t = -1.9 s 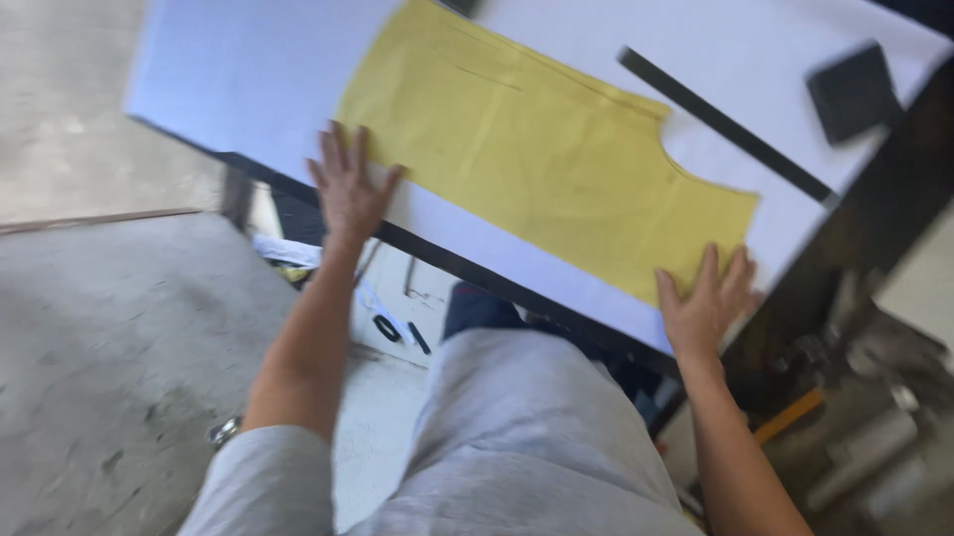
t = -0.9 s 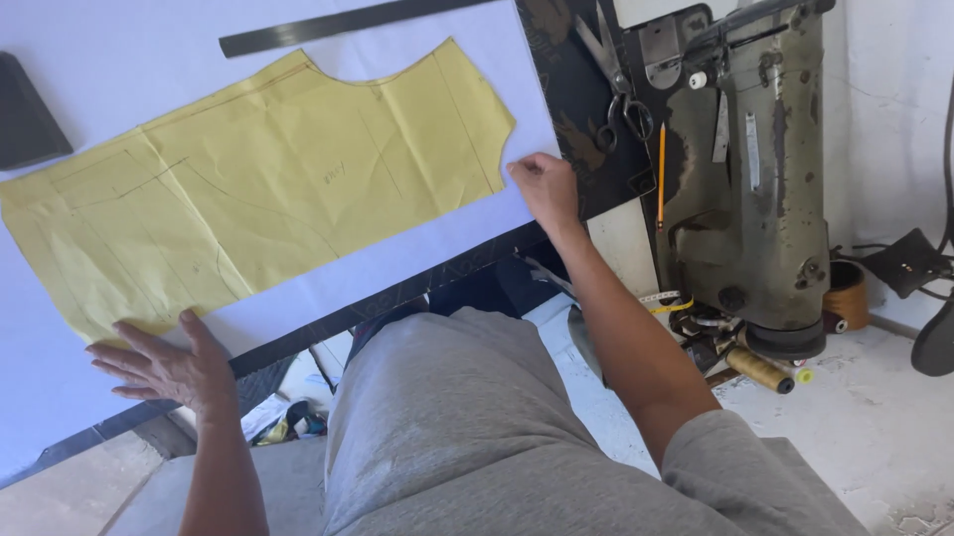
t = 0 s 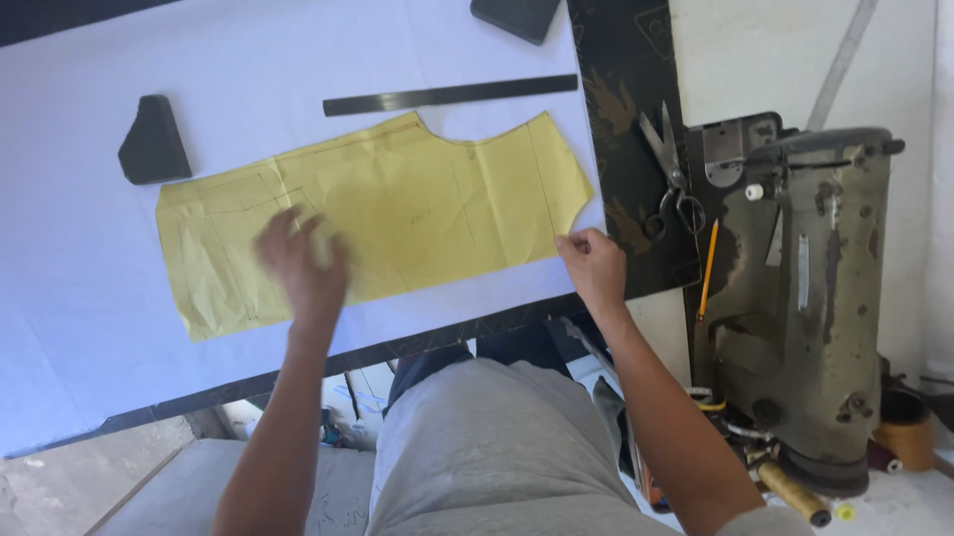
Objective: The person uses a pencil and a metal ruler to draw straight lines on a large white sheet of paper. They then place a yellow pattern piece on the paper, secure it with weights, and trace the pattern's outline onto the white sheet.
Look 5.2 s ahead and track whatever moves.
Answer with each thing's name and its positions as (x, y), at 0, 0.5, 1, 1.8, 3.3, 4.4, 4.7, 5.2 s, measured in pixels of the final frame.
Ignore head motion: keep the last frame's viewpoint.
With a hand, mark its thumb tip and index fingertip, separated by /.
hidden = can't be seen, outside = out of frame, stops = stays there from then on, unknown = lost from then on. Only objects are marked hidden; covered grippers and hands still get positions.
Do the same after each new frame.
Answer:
yellow paper pattern piece: (380, 216) (385, 223) (365, 221) (360, 213) (370, 218) stops
dark metal ruler: (452, 94) (441, 40) hidden hidden hidden hidden hidden (438, 41)
left hand: (341, 239)/(322, 220) (452, 67)/(442, 29) (412, 279)/(369, 256) (399, 279)/(349, 259) (428, 246)/(382, 220) (385, 258)/(334, 237) (384, 259)/(334, 239) (515, 91)/(520, 21)
right hand: (556, 244)/(568, 246) (561, 241)/(570, 246) (566, 231)/(570, 230) (575, 222)/(582, 199) stops

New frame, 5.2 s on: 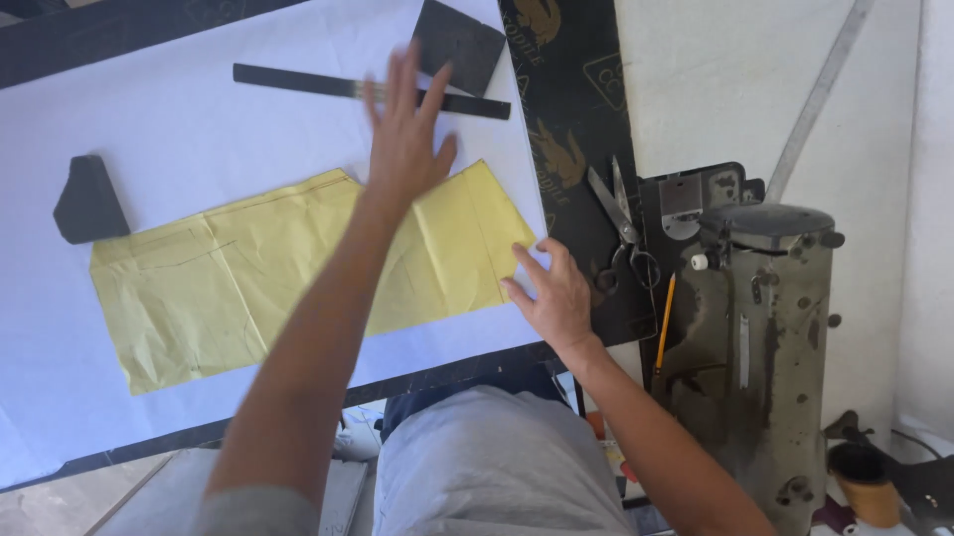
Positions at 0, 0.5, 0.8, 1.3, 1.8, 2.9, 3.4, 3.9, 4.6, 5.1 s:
rectangular black weight: (458, 48) (457, 83) (447, 247) (444, 234) (444, 234) (444, 234) (444, 234) (444, 234) (444, 234) (428, 236)
irregular angular black weight: (89, 203) (89, 203) (89, 203) (89, 203) (89, 203) (142, 186) (186, 302) (191, 307) (203, 295) (214, 295)
left hand: (448, 143)/(445, 75) (452, 130)/(452, 60) (453, 272)/(439, 222) (227, 331)/(187, 302) (178, 341)/(157, 339) (170, 335)/(175, 341) (159, 344)/(155, 343) (145, 350)/(144, 350) (193, 331)/(156, 313) (364, 281)/(356, 246)
right hand: (506, 281)/(516, 251) (506, 281)/(515, 252) (503, 287)/(511, 256) (502, 292)/(512, 259) (239, 265)/(209, 226) (142, 217)/(117, 191) (171, 336)/(150, 293) (169, 345)/(155, 300) (251, 345)/(231, 301) (432, 276)/(406, 213)

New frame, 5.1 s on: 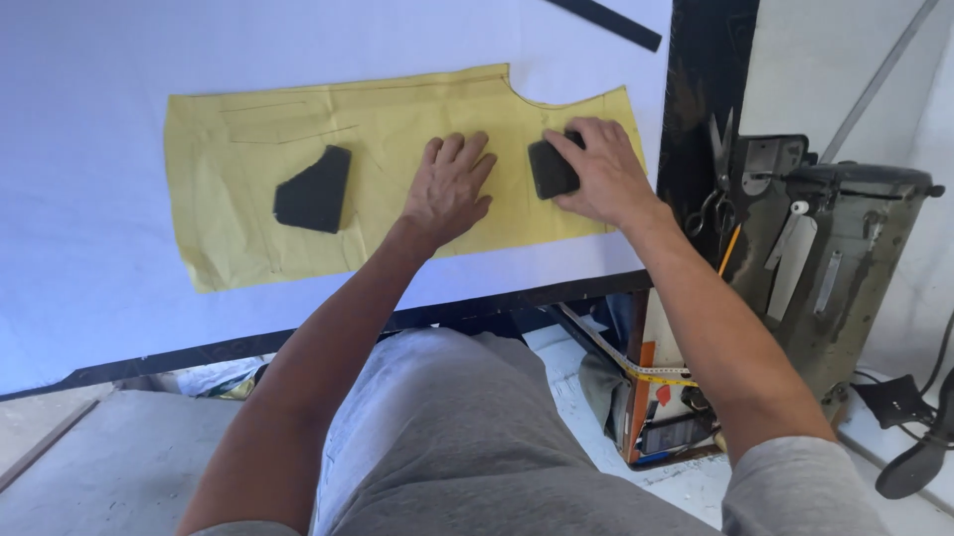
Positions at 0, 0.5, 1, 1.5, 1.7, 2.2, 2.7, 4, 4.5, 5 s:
dark metal ruler: (596, 15) (596, 15) (596, 15) (596, 15) (596, 15) (596, 15) (596, 15) (613, 116) stops
orange pencil: (729, 250) (729, 250) (729, 250) (729, 250) (740, 247) (712, 291) (694, 201) (738, 139) (699, 118) (693, 115)
left hand: (483, 202)/(486, 163) (547, 207)/(539, 142) (615, 229)/(623, 192) (646, 209)/(661, 163) (625, 193)/(630, 165) (598, 186)/(602, 156) (617, 161)/(622, 120) (639, 170)/(634, 116) (646, 169)/(623, 108) (651, 167)/(628, 102)
right hand: (558, 205)/(547, 136) (617, 194)/(646, 145) (669, 214)/(681, 193) (718, 227)/(734, 208) (734, 256)/(752, 239) (724, 275)/(746, 250) (688, 208)/(694, 178) (723, 126)/(710, 117) (684, 109)/(681, 91) (681, 106)/(674, 89)

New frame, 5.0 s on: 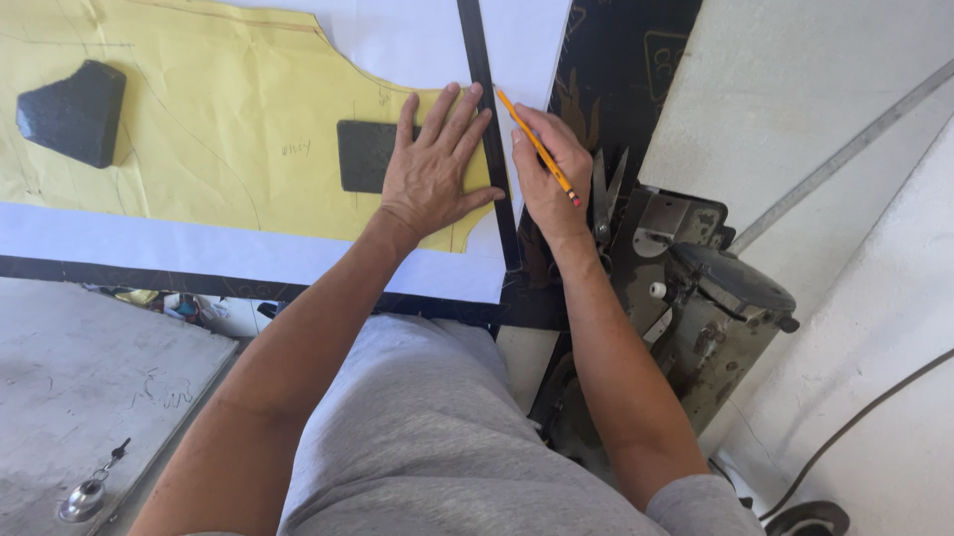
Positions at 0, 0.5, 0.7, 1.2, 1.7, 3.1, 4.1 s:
dark metal ruler: (489, 119) (490, 123) (491, 125) (496, 126) (513, 156) (471, 166) (472, 171)
orange pencil: (537, 146) (537, 182) (546, 249) (496, 252) (493, 229) (521, 274) (519, 278)
left hand: (504, 194)/(488, 107) (506, 194)/(488, 108) (507, 194)/(491, 105) (494, 179)/(508, 98) (504, 186)/(533, 127) (501, 196)/(507, 163) (509, 198)/(507, 166)
right hand: (518, 131)/(515, 106) (521, 169)/(514, 145) (531, 233)/(523, 214) (491, 263)/(508, 255) (468, 247)/(482, 257) (512, 232)/(515, 227) (508, 234)/(506, 228)

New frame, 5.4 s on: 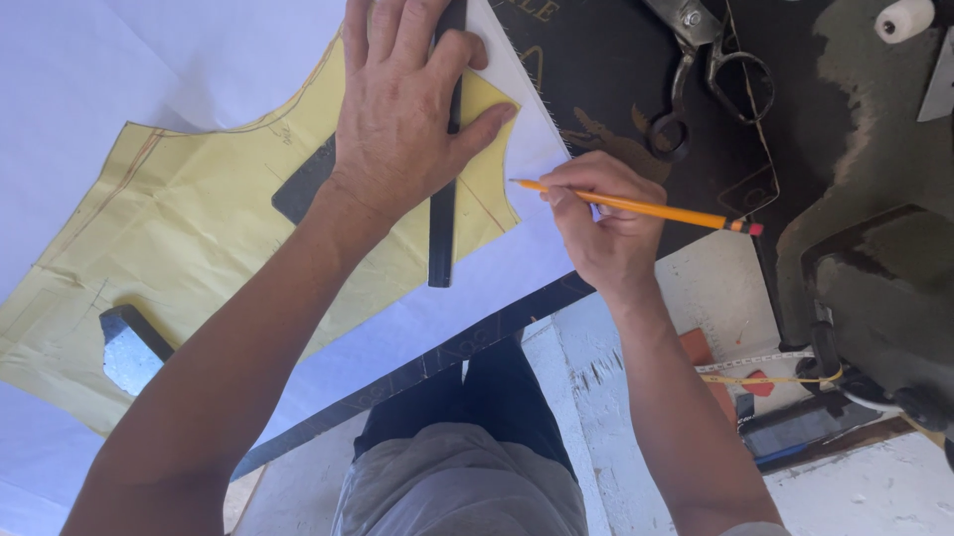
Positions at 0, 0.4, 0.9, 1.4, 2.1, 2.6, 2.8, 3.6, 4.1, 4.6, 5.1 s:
dark metal ruler: (449, 119) (448, 124) (447, 126) (448, 125) (491, 223) (334, 194) (197, 247) (201, 227) (189, 226) (191, 227) (174, 229)
orange pencil: (637, 205) (628, 209) (632, 203) (630, 201) (557, 312) (459, 220) (343, 238) outside outside outside outside
left hand: (515, 99)/(470, 64) (512, 103)/(468, 65) (508, 104)/(465, 66) (509, 106)/(465, 66) (555, 409)/(556, 367) (229, 290)/(176, 270) (185, 252)/(155, 242) (134, 88)/(91, 139) (133, 85)/(91, 140) (137, 82)/(93, 141) (114, 89)/(76, 141)
right hand: (552, 188)/(545, 187) (545, 192)/(536, 193) (548, 199)/(538, 207) (558, 212)/(546, 226) (561, 350)/(551, 348) (492, 252)/(491, 247) (374, 251)/(366, 237) (64, 19)/(70, 37) (72, 43)/(83, 61) (102, 54)/(116, 76) (103, 50)/(124, 73)

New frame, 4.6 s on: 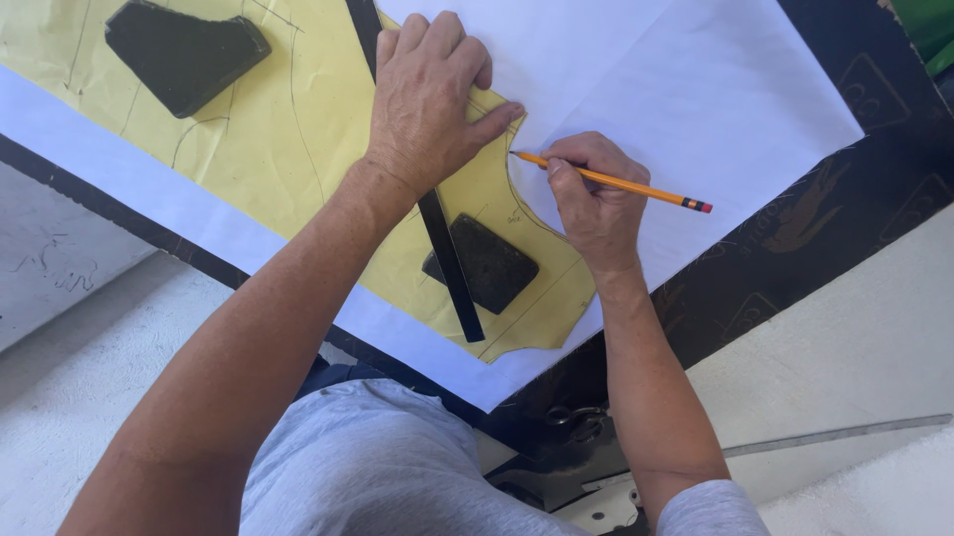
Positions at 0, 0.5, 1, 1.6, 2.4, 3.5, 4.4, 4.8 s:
dark metal ruler: (414, 167) (415, 168) (453, 146) (467, 117) (465, 115) (487, 136) (466, 164) (456, 170)
rectangular black weight: (483, 264) (483, 264) (483, 264) (493, 280) (478, 348) stops
orange pencil: (611, 180) (623, 166) (638, 157) (559, 282) (627, 198) (625, 177) (637, 193) (645, 197)
left hand: (522, 112)/(472, 86) (519, 111)/(473, 85) (491, 170)/(448, 58) (525, 304)/(488, 216) (505, 239)/(489, 149) (526, 251)/(499, 160) (550, 243)/(483, 172) (548, 239)/(480, 178)
right hand: (559, 159)/(544, 160) (562, 163)/(548, 171) (577, 148)/(563, 146) (528, 256)/(512, 239) (577, 187)/(569, 181) (573, 179)/(560, 189) (582, 204)/(575, 215) (595, 214)/(589, 229)

